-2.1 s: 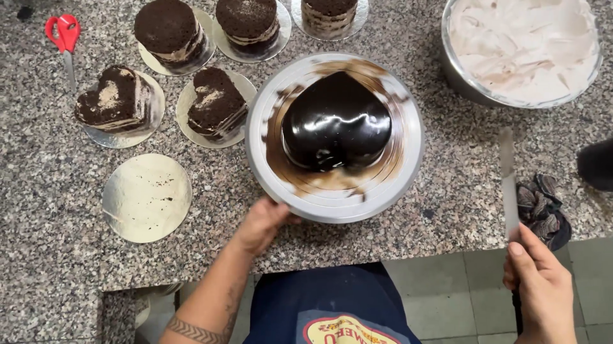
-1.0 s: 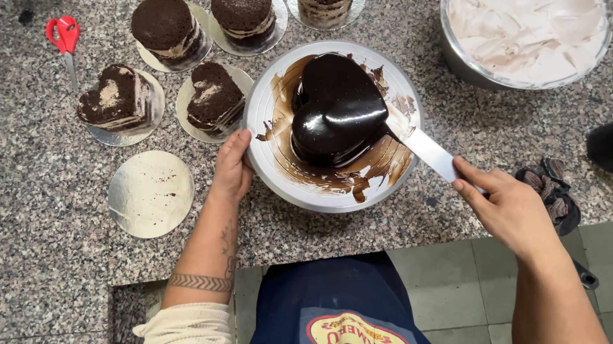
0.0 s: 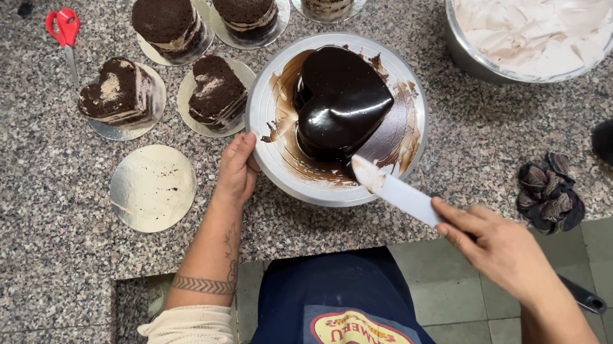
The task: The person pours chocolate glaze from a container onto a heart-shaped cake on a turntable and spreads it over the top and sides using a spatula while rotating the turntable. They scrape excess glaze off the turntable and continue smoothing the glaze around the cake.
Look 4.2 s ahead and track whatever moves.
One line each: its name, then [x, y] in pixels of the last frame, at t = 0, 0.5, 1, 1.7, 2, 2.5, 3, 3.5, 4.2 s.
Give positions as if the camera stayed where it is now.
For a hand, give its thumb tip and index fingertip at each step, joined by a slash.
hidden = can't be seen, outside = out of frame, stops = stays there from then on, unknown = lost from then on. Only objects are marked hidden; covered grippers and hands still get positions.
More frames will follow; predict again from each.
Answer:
long metal spatula with black handle: [448, 220] [542, 176] [550, 166] [549, 204] [514, 204] [469, 189] [455, 205] [451, 224] [457, 231]
left hand: [248, 135]/[259, 132] [250, 138]/[261, 132] [251, 140]/[262, 136] [255, 145]/[264, 142] [243, 133]/[257, 128] [244, 131]/[259, 127] [249, 140]/[263, 137] [265, 161]/[279, 155] [321, 206]/[333, 208]
right hand: [438, 229]/[434, 200] [541, 178]/[539, 166] [541, 187]/[556, 153] [548, 212]/[548, 192] [507, 219]/[519, 190] [465, 196]/[462, 172] [452, 217]/[450, 191] [453, 238]/[448, 203] [463, 252]/[456, 221]

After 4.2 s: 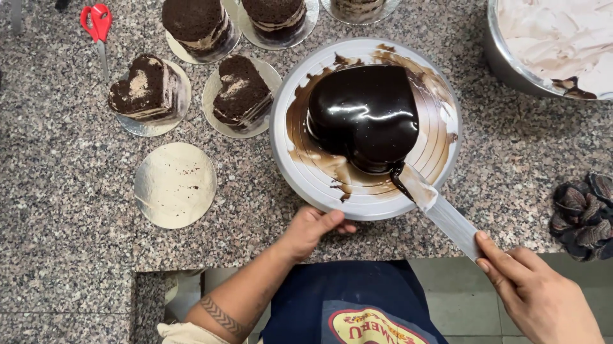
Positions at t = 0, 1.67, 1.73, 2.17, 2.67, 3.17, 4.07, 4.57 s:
round silver cake turntable: [366, 129] [359, 133] [361, 131] [362, 125] [352, 126] [360, 126] stops
glossy chocolate-glazed heart cake: [367, 115] [361, 115] [364, 113] [366, 107] [355, 109] [364, 106] stops
long metal spatula with black handle: [481, 248] [460, 269] [477, 269] [575, 155] [567, 210] [554, 218] [484, 227] [475, 242]
left hand: [339, 213]/[350, 215] [401, 231]/[418, 212] [394, 231]/[401, 218] [345, 219]/[356, 205] [304, 189]/[318, 190] [267, 117]/[283, 113] [267, 117]/[284, 117] [280, 164]/[298, 168]
right hand: [486, 272]/[481, 238] [492, 278]/[474, 260] [509, 281]/[494, 259] [566, 158]/[578, 134] [556, 231]/[575, 195] [549, 228]/[563, 199] [480, 237]/[485, 211] [472, 251]/[477, 223]

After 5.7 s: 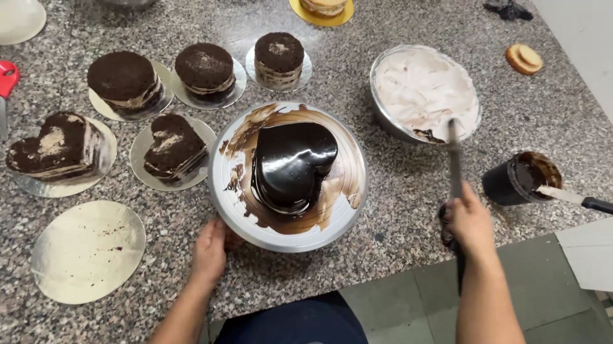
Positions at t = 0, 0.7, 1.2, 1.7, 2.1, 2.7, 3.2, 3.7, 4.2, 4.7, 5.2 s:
long metal spatula with black handle: [457, 196] [435, 226] [417, 213] [405, 221] [402, 235] [394, 250] [453, 237] [444, 210] [441, 239] [395, 237] [377, 241]
left hand: [220, 221]/[233, 219] [203, 224]/[241, 225] [209, 167]/[221, 163] [215, 144]/[227, 146] [213, 183]/[229, 179] [223, 210]/[238, 211] [219, 212]/[234, 209] [216, 212]/[231, 210] [213, 194]/[227, 188] [206, 176]/[221, 174] [208, 178]/[221, 176]
right hand: [454, 201]/[456, 179] [430, 240]/[432, 211] [413, 220]/[417, 200] [397, 224]/[395, 206] [398, 243]/[397, 223] [393, 261]/[390, 239] [461, 245]/[455, 237] [435, 220]/[445, 197] [432, 254]/[444, 225] [390, 244]/[393, 222] [374, 250]/[375, 226]

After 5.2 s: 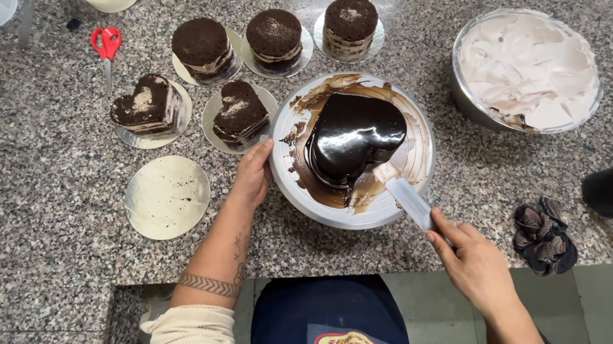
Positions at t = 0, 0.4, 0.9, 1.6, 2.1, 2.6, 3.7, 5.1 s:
long metal spatula with black handle: [435, 227] [431, 234] [442, 252] [506, 240] [510, 191] [505, 242] [442, 248] [522, 197]
left hand: [267, 140]/[279, 140] [266, 146]/[281, 144] [287, 189]/[307, 188] [292, 203]/[303, 200] [270, 182]/[283, 178] [261, 172]/[274, 168] [273, 186]/[287, 189] [279, 189]/[292, 184]
right hand: [430, 236]/[435, 211] [428, 244]/[432, 218] [437, 264]/[440, 236] [508, 250]/[498, 238] [495, 201]/[514, 179] [509, 259]/[510, 231] [438, 256]/[439, 232] [513, 217]/[531, 186]

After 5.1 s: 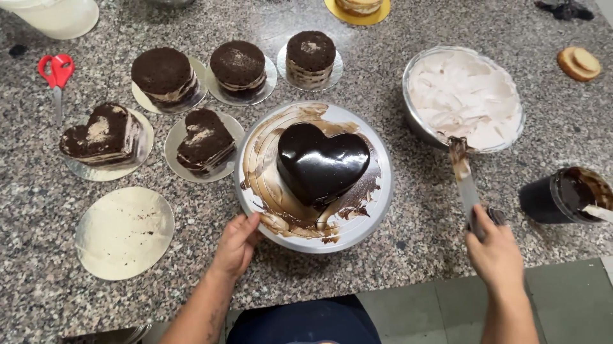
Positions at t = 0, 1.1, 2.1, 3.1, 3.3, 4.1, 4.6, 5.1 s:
round silver cake turntable: [314, 177] [320, 175] [323, 173] [324, 167] stops
glossy chocolate-glazed heart cake: [322, 162] [325, 161] [327, 161] [327, 151] stops
long metal spatula with black handle: [475, 216] [416, 256] [393, 289] [465, 250] [442, 226] [374, 243] [323, 245] [388, 246]
dark crumpled cloth: [495, 218] [495, 218] [495, 218] [495, 218] [495, 218] [470, 193] [568, 219] [403, 235]
left hand: [253, 216]/[266, 210] [238, 187]/[251, 187] [260, 222]/[275, 221] [349, 294]/[354, 284] [383, 293]/[388, 276] [342, 279]/[328, 284] [296, 282]/[288, 281] [346, 274]/[337, 269]
right hand: [469, 235]/[482, 206] [411, 264]/[414, 242] [393, 302]/[380, 269] [458, 248]/[465, 222] [433, 238]/[424, 215] [415, 221]/[410, 206] [529, 225]/[537, 219] [382, 268]/[381, 263]

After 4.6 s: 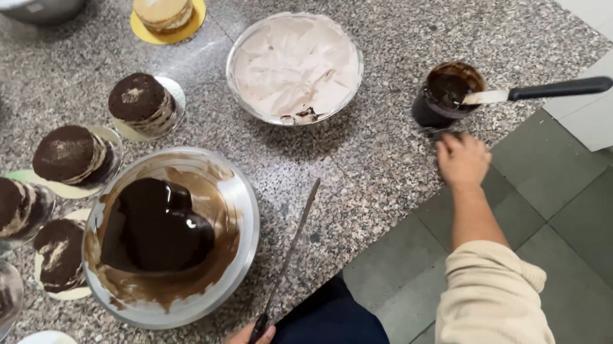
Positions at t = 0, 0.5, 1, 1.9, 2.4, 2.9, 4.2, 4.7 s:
round silver cake turntable: [170, 238] [170, 238] [170, 238] [170, 238] [201, 243] [182, 248] [199, 239] [203, 236]
glossy chocolate-glazed heart cake: [155, 227] [155, 227] [155, 227] [155, 227] [175, 241] [154, 246] [184, 230] [188, 228]
long metal spatula with black handle: [282, 272] [318, 256] [320, 267] [356, 226] [352, 211] [331, 225] [330, 232] [331, 232]
dark crumpled cloth: [446, 139] [301, 260] [323, 249] [408, 193] stops
left hand: [272, 328]/[268, 329] [289, 313]/[282, 311] [287, 319]/[271, 320] [297, 343]/[285, 315] [139, 314]/[161, 289] [173, 322]/[165, 285] [243, 312]/[235, 292] [246, 314]/[241, 298]
right hand: [436, 147]/[440, 137] [320, 283]/[318, 278] [335, 248]/[325, 243] [335, 264]/[315, 244] [359, 224]/[353, 222] [329, 238]/[333, 204] [332, 247]/[329, 216] [331, 245]/[327, 214]

